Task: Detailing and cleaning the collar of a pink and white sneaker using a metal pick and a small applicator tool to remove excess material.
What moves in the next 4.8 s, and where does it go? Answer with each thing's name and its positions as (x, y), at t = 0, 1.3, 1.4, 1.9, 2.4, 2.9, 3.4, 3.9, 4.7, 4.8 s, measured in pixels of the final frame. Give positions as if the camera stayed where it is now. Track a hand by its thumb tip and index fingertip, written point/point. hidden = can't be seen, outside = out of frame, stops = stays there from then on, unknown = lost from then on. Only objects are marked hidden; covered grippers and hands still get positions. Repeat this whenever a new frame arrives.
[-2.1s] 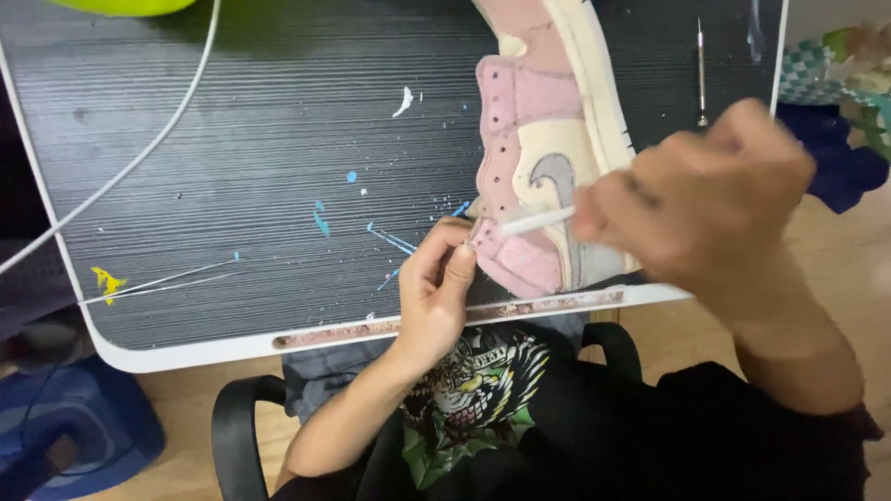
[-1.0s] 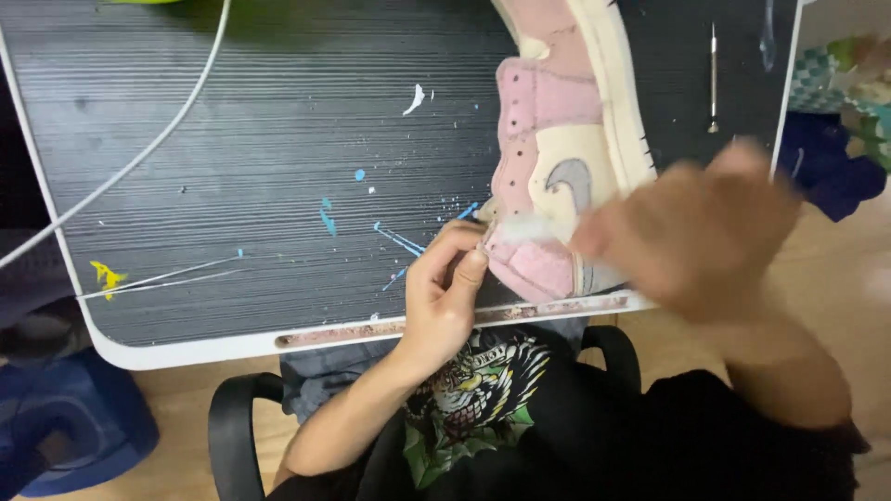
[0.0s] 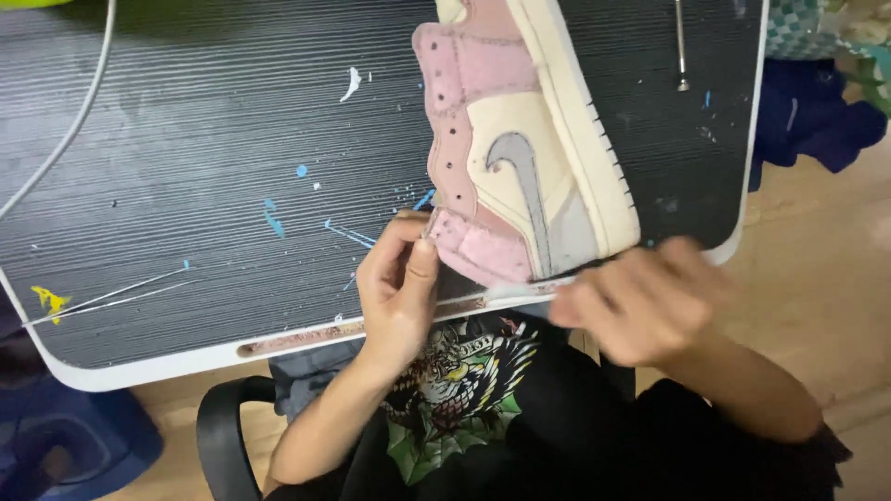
pink and white sneaker: (518, 128) (506, 120) (511, 121) (520, 116) (520, 112) (508, 114) (515, 112) stops
white toothbrush: (543, 291) (692, 229) (780, 161) (686, 193) stops
metal pick: (681, 39) (681, 39) (681, 39) (681, 39) (689, 55) (676, 269) (599, 291) (580, 281) (553, 267) (560, 266)
left hand: (428, 241)/(447, 239) (427, 240)/(442, 241) (432, 244)/(449, 237) (430, 251)/(449, 241) (513, 278)/(434, 218) (493, 262)/(453, 221) (477, 260)/(447, 223) (491, 259)/(458, 220) stops
right hand: (585, 283)/(596, 281) (748, 250)/(718, 259) (824, 169)/(806, 229) (678, 44)/(723, 23) (700, 70)/(708, 93) (634, 284)/(605, 274) (550, 268)/(565, 257) (553, 280)/(570, 282) (552, 283)/(573, 291) (553, 292)/(568, 294)

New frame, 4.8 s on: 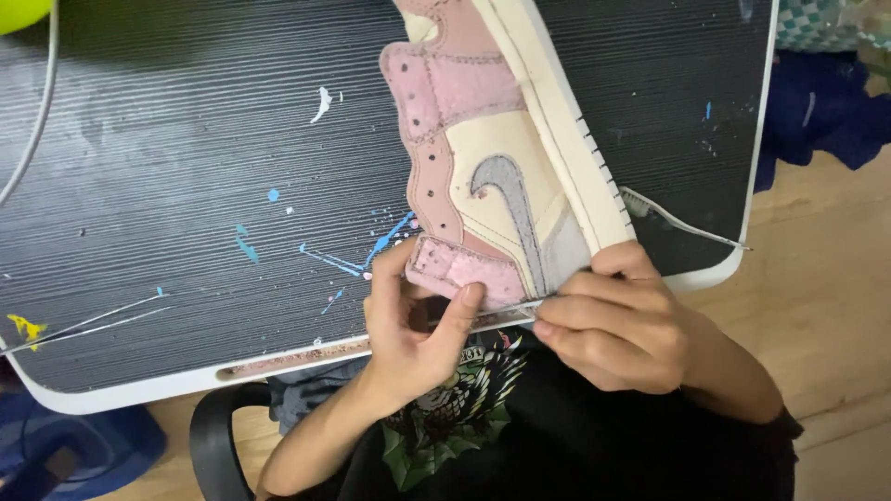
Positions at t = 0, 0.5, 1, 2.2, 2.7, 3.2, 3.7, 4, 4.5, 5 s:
metal pick: (543, 302) (610, 342) (603, 354) (564, 301) (568, 296) (558, 300) (597, 334) (482, 313) (463, 305) (460, 288)
left hand: (475, 291)/(436, 245) (493, 304)/(445, 290) (516, 316)/(502, 297) (471, 291)/(442, 301) (454, 285)/(438, 308) (454, 286)/(440, 309) (439, 290)/(442, 307) (424, 292)/(441, 294) (429, 291)/(446, 296) (430, 288)/(447, 297)
right hand: (535, 330)/(551, 331) (564, 334)/(580, 325) (559, 331)/(569, 317) (540, 296)/(589, 319) (533, 290)/(586, 317) (532, 297)/(591, 327) (534, 335)/(571, 310) (452, 306)/(458, 293) (470, 305)/(545, 321) (464, 295)/(533, 319)

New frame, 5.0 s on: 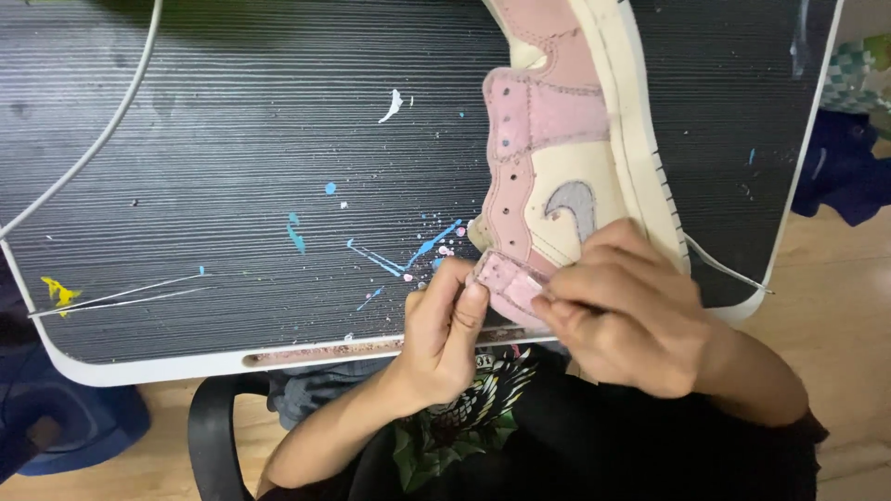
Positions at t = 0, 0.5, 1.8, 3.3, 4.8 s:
metal pick: (548, 296) (559, 319) (544, 301) (588, 314) (601, 310)
right hand: (528, 303)/(595, 334) (525, 315)/(589, 340) (536, 299)/(599, 330) (537, 293)/(587, 316) (510, 300)/(558, 287)

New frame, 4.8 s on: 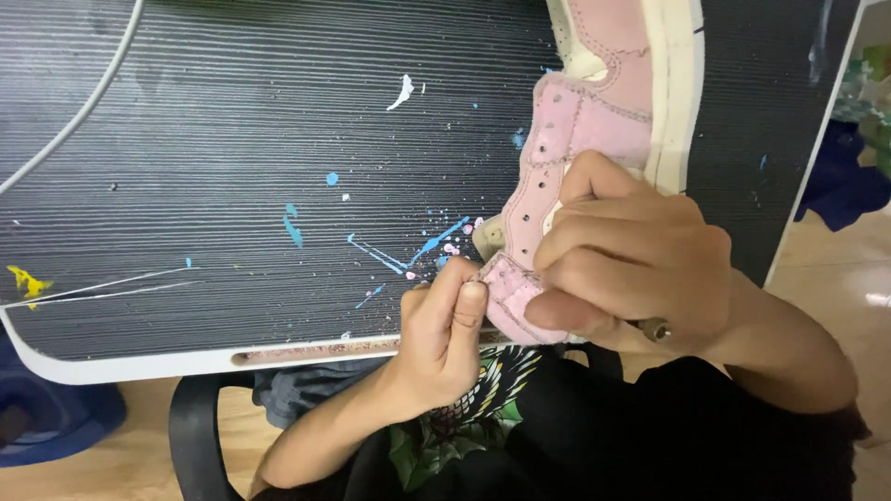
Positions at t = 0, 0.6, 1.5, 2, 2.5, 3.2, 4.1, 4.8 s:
metal pick: (633, 323) (649, 322) (680, 298) (666, 303) (592, 327) (587, 325) (589, 329) (593, 334)
left hand: (476, 291)/(483, 313) (476, 289)/(483, 308) (537, 279)/(520, 263) (441, 253)/(445, 261) (478, 291)/(489, 263) (475, 292)/(498, 284) stops
right hand: (538, 310)/(582, 295) (543, 293)/(595, 301) (619, 294)/(590, 289) (585, 304)/(580, 295) (498, 331)/(537, 305) (520, 323)/(546, 320) (512, 314)/(559, 316) (506, 316)/(556, 316)

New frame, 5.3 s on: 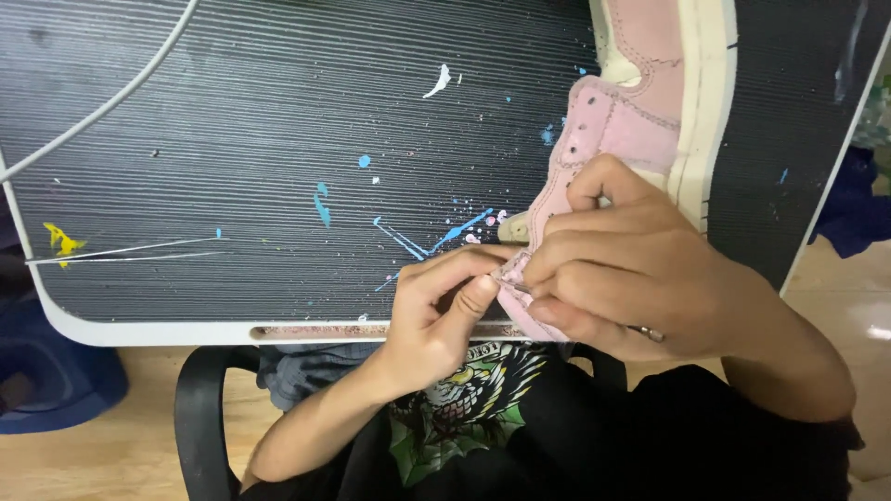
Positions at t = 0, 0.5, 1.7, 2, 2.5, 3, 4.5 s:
pink and white sneaker: (640, 145) (641, 146) (637, 151) (636, 154) (640, 157) (638, 163) (643, 167)
metal pick: (615, 321) (619, 320) (625, 333) (624, 333) (624, 340) (631, 367) (561, 327)
right hand: (529, 301)/(584, 306) (533, 301)/(588, 305) (534, 299)/(592, 318) (526, 306)/(594, 318) (536, 302)/(604, 320) (559, 330)/(612, 349) (550, 328)/(611, 344)

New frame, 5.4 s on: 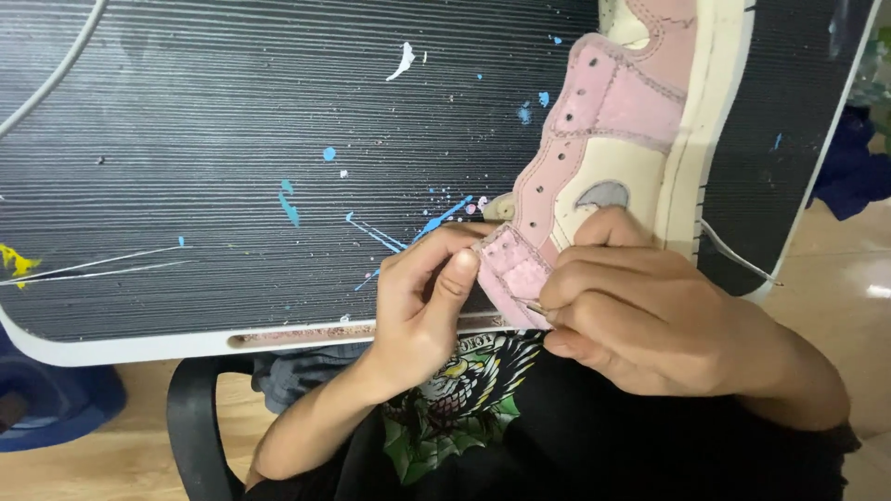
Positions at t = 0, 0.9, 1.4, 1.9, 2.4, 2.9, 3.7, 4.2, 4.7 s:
pink and white sneaker: (629, 142) (632, 143) (630, 142) (630, 142) (629, 143) (630, 144) (629, 146) (633, 151) (629, 161)
metal pick: (546, 313) (543, 301) (537, 298) (537, 298) (538, 301) (539, 301) (552, 315) (558, 331) (574, 351)
right hand: (546, 325)/(594, 337) (548, 324)/(591, 330) (538, 320)/(590, 330) (539, 324)/(590, 332) (544, 323)/(588, 330) (546, 321)/(585, 329) (560, 327)/(608, 342) (559, 339)/(631, 359) (578, 405)/(617, 390)

